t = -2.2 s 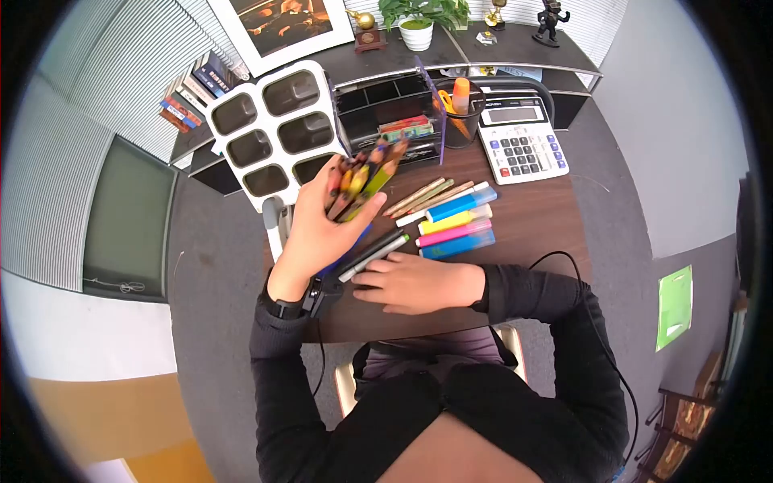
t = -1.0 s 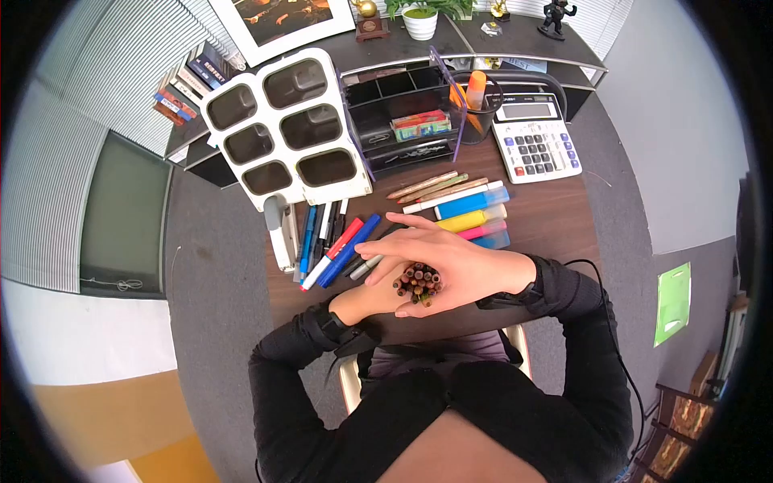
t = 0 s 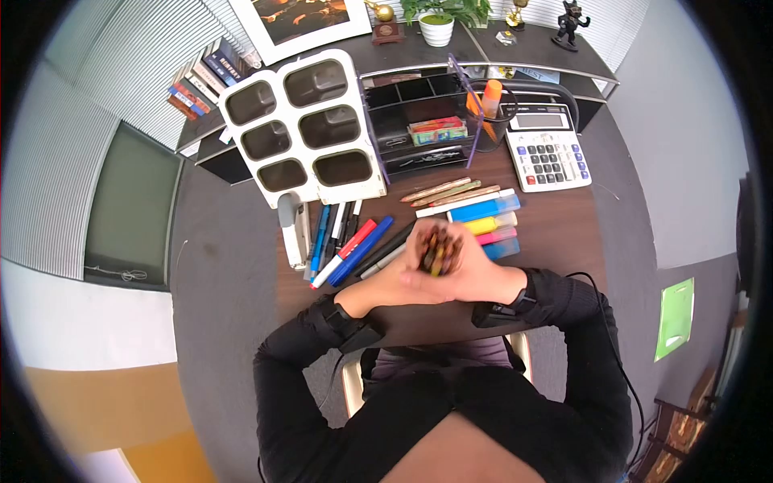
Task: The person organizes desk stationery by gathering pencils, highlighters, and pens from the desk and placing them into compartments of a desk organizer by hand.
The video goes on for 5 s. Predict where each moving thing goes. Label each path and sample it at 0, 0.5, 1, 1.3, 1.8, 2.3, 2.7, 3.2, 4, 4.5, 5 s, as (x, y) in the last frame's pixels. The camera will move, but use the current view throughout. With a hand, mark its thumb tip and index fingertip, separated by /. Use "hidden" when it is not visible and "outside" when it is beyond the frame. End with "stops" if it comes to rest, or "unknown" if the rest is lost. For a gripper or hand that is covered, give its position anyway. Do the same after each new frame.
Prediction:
bundle of colored pencils: (438, 252) (372, 226) (348, 200) (350, 185) stops
left hand: (443, 295)/(448, 247) (391, 291)/(385, 285) (351, 220)/(355, 233) (350, 189)/(365, 197) (327, 173)/(370, 173) (316, 180)/(364, 175) (313, 182)/(360, 178) unknown
right hand: (402, 285)/(417, 268) (353, 216)/(345, 201) (367, 226)/(345, 212) (381, 220)/(365, 182) (437, 207)/(412, 126) (447, 222)/(413, 126) (451, 229)/(416, 131) (451, 238)/(413, 142) (460, 237)/(417, 143) (470, 225)/(427, 137) (479, 224)/(431, 139)

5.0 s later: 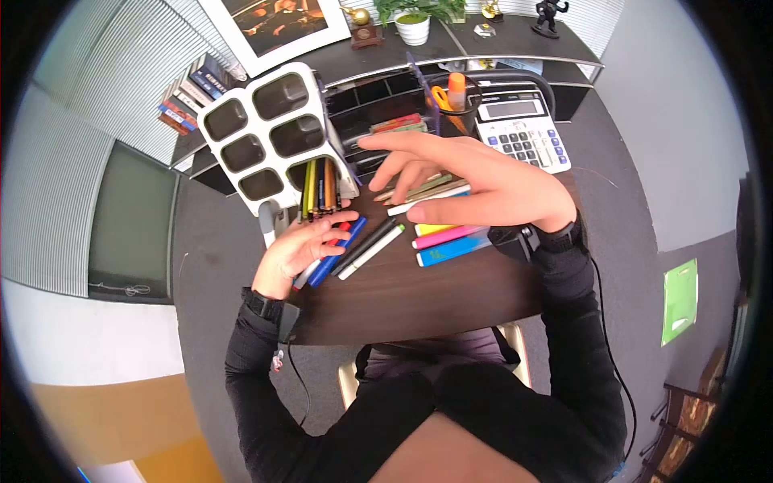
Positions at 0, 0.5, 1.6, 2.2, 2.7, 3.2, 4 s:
bunch of brown pencils: (426, 188) (426, 188) (411, 194) (412, 192) (399, 193) (363, 278) (313, 248)
left hand: (326, 220)/(344, 205) (358, 271)/(378, 255) (345, 290)/(342, 263) (356, 288)/(358, 267) (367, 289)/(371, 261) (375, 285)/(387, 269) (326, 262)/(349, 241)
right hand: (418, 216)/(363, 139) (445, 198)/(437, 188) (443, 195)/(435, 185) (433, 198)/(433, 185) (427, 201)/(433, 190) (370, 294)/(349, 271) (331, 281)/(347, 286)

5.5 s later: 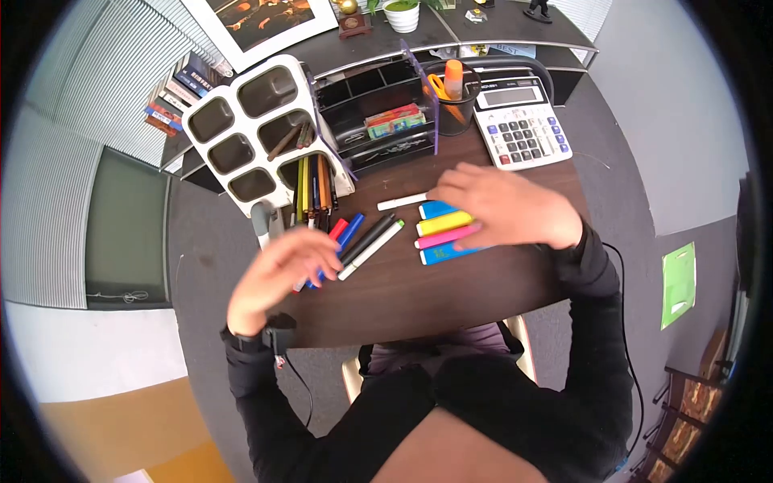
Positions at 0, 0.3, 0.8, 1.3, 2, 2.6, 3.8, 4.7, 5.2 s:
blue highlighter: (440, 209) (440, 209) (448, 216) (456, 234) (460, 232) (368, 255) (270, 116) (275, 103) (291, 94)
yellow highlighter: (447, 223) (447, 223) (449, 233) (439, 239) (443, 243) (366, 263) (254, 123) (259, 134) (265, 119)
pink highlighter: (448, 237) (448, 237) (455, 249) (449, 263) (446, 283) (348, 289) (222, 150) (244, 115) (266, 103)
blue highlighter: (452, 252) (452, 252) (455, 263) (457, 275) (460, 293) hidden (238, 137) (226, 133) (248, 113)
left hand: (318, 261)/(334, 248) (402, 290)/(405, 258) (424, 282)/(430, 252) (419, 285)/(421, 270) (414, 292)/(418, 278) (338, 296)/(338, 276) (215, 150)/(236, 148) (220, 117)/(236, 103) (254, 126)/(242, 98)
right hand: (460, 243)/(441, 201) (478, 257)/(443, 210) (475, 223)/(462, 203) (470, 245)/(466, 227) (465, 268)/(456, 246) (379, 308)/(365, 275) (240, 134)/(246, 101) (250, 122)/(268, 84) (273, 100)/(274, 67)

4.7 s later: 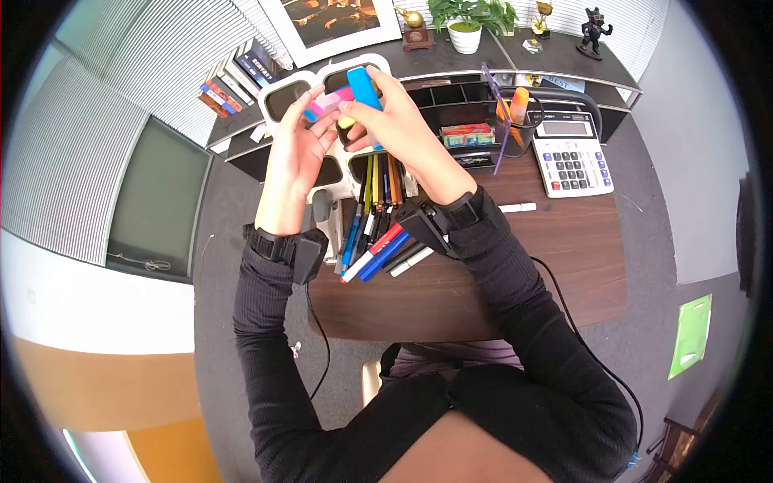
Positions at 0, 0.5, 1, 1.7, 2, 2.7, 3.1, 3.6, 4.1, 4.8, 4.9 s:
blue highlighter: (366, 97) (384, 92) (387, 97) (372, 90) (378, 80) (370, 83) stops
yellow highlighter: (345, 122) (353, 110) (361, 98) stops
pink highlighter: (332, 101) (356, 95) (342, 103) stops
blue highlighter: (312, 115) (335, 101) (337, 100) (331, 94) (338, 91) stops
bunch of blue, red and black markers: (384, 255) (384, 255) (384, 255) (384, 255) (384, 255) (384, 255) (399, 254) (400, 254) (397, 249) (419, 269) (419, 272)
white pen with green tip: (412, 261) (412, 261) (412, 261) (412, 261) (412, 261) (412, 261) (412, 261) (414, 276) (417, 272) (454, 265) (463, 262)
left hand: (310, 97)/(324, 89) (340, 114)/(332, 85) (371, 108)/(350, 78) (333, 99)/(334, 77) (341, 106)/(341, 77) (364, 282)/(364, 259) (381, 281)/(382, 259) (393, 284)/(391, 256) (399, 266)/(385, 226) (418, 297)/(404, 249) (414, 304)/(397, 259)
right hand: (344, 108)/(359, 78) (372, 92)/(370, 63) (387, 85)/(382, 74) (361, 105)/(348, 90) (370, 87)/(361, 76) (444, 262)/(427, 250) (442, 253)/(435, 252) (436, 258)/(434, 258) (435, 251)/(421, 244) (475, 250)/(472, 243) (486, 249)/(482, 241)

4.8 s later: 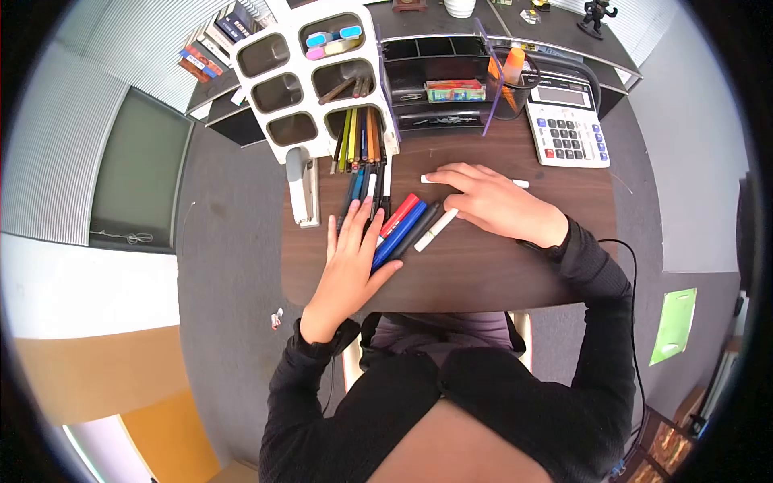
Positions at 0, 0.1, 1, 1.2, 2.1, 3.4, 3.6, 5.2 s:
bunch of blue, red and black markers: (399, 233) (397, 236) (413, 239) (395, 246) (399, 233) (271, 158) (272, 155) (274, 135)
white pen with green tip: (437, 229) (449, 226) (462, 217) (463, 213) (461, 210) (461, 217) (462, 218) hidden
left hand: (397, 263)/(383, 211) (394, 271)/(375, 221) (396, 272)/(394, 238) (400, 280)/(397, 246) (411, 279)/(412, 238) (268, 167)/(280, 149) (269, 162)/(281, 150) (265, 146)/(273, 131)
right hand: (460, 214)/(457, 206) (473, 214)/(468, 205) (481, 209)/(479, 202) stops

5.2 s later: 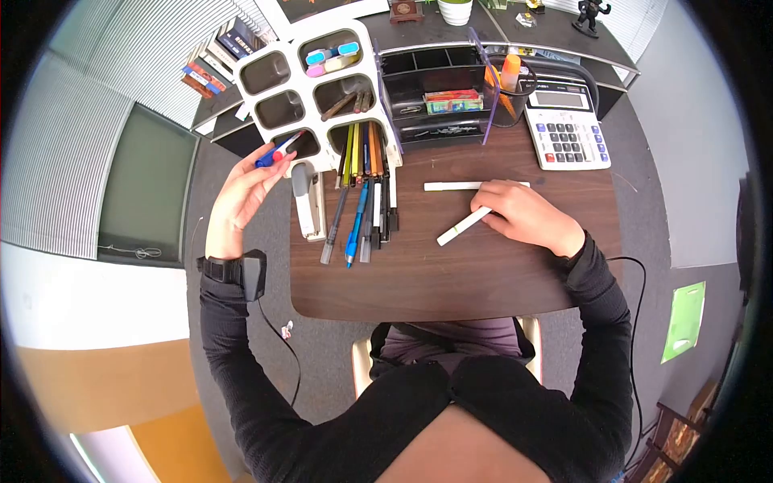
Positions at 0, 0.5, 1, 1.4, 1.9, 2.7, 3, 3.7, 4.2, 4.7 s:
bunch of blue, red and black markers: (279, 151) (298, 152) stops
white pen with green tip: hidden hidden (466, 217) (460, 189) (408, 266) (348, 255) (294, 225) (246, 140) (273, 119) (280, 124)
white pen: (473, 186) (473, 186) (473, 186) (473, 186) (473, 186) (346, 249) (290, 219) (243, 144) (276, 114) (284, 119)
left hand: (271, 162)/(278, 147) (290, 172)/(286, 150) (295, 191)/(288, 170) (359, 262)/(356, 233) (383, 277)/(386, 262) (335, 264)/(330, 240) (287, 229)/(281, 203) (211, 162)/(219, 159) (275, 127)/(251, 113) (267, 160)/(243, 137)

